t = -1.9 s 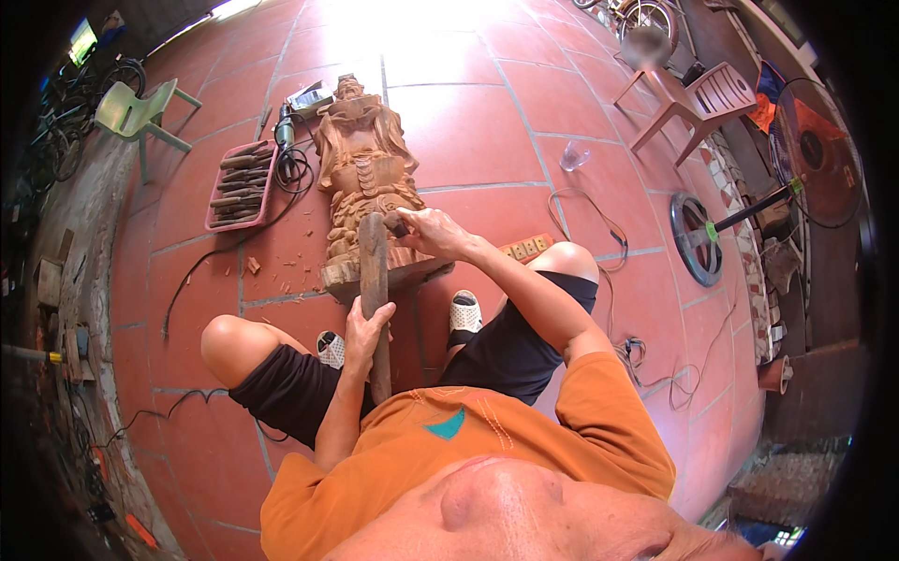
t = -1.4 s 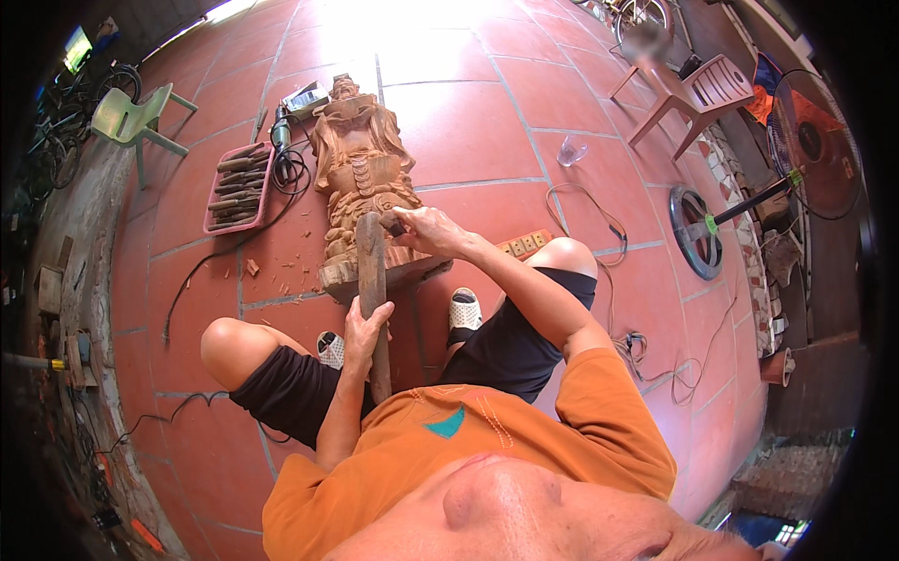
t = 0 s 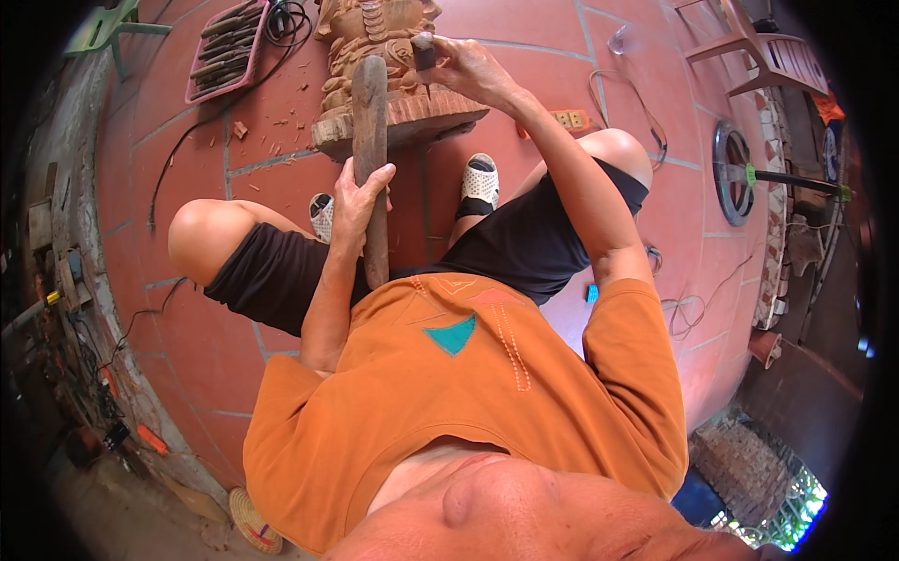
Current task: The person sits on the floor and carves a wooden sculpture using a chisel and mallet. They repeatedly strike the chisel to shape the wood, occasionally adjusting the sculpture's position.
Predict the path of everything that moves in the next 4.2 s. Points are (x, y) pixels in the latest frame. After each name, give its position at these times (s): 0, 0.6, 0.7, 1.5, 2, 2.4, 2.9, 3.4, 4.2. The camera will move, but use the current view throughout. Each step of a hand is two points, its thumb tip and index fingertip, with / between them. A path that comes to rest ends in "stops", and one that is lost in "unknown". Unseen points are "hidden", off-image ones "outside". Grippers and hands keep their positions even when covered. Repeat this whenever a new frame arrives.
long wooden mallet: (371, 165) (365, 161) (365, 160) (364, 145) (363, 143) (338, 144) (338, 145) (331, 143) (363, 153)
wood-handled chisel: (424, 60) (407, 68) (408, 67) (401, 75) (399, 76) (428, 56) (415, 68) (405, 77) (403, 81)
left hand: (392, 166)/(381, 162) (385, 161)/(376, 161) (384, 161)/(375, 162) (381, 150)/(362, 138) (378, 142)/(360, 132) (357, 141)/(349, 144) (360, 148)/(350, 146) (355, 151)/(343, 145) (385, 155)/(367, 138)
right hand: (420, 77)/(417, 50) (406, 87)/(408, 61) (406, 86)/(409, 61) (404, 92)/(403, 67) (402, 93)/(403, 70) (423, 74)/(426, 50) (414, 87)/(417, 65) (406, 98)/(409, 71) (405, 96)/(404, 70)

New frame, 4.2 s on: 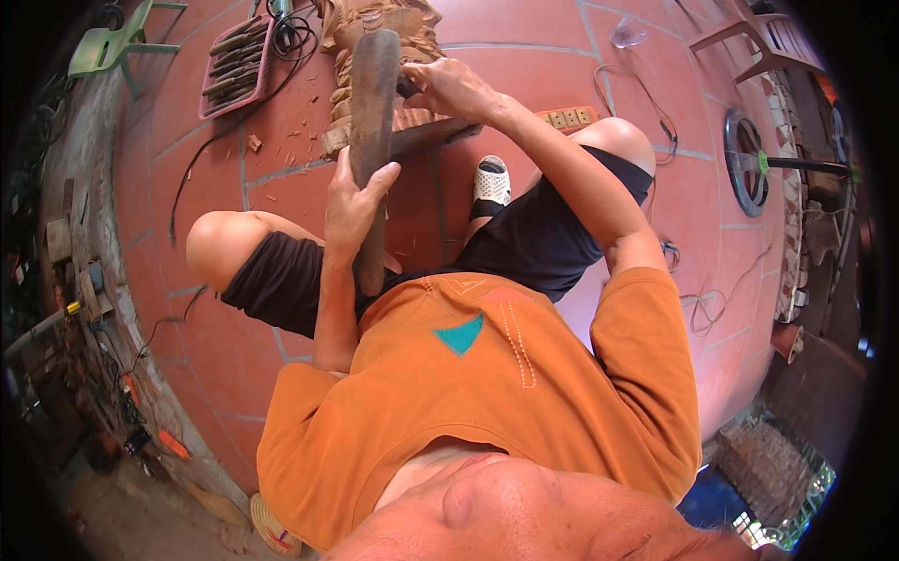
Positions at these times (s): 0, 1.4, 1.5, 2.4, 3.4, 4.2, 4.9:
long wooden mallet: (369, 157) (361, 156) (371, 165) (346, 162) (373, 154) (400, 153) (395, 149)
wood-handled chisel: (406, 86) (407, 93) (411, 95) (424, 81) (411, 90) (448, 91) (457, 78)
left hand: (391, 158)/(373, 142) (383, 166)/(369, 157) (393, 170)/(379, 161) (369, 164)/(358, 164) (394, 160)/(387, 152) (418, 145)/(414, 142) (411, 135)/(405, 129)
right hand: (409, 101)/(407, 75) (413, 110)/(406, 81) (412, 111)/(406, 82) (419, 100)/(425, 78) (419, 111)/(417, 87) (430, 100)/(443, 80) (435, 89)/(457, 70)

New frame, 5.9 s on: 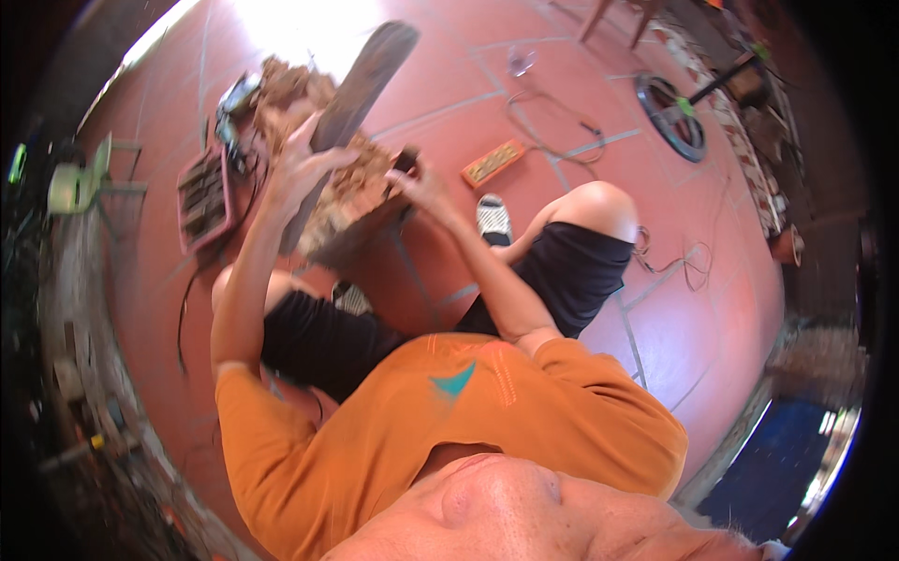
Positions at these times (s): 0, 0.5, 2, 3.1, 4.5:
long wooden mallet: (334, 129) (312, 160) (357, 135) (359, 132) (355, 158)
left hand: (350, 154)/(345, 118) (335, 171)/(324, 140) (376, 151)/(368, 100) (385, 143)/(382, 79) (373, 171)/(377, 124)
right hand: (386, 174)/(398, 159) (402, 166)/(407, 160) (393, 176)/(401, 165) (390, 172)/(395, 165) (391, 168)/(397, 164)

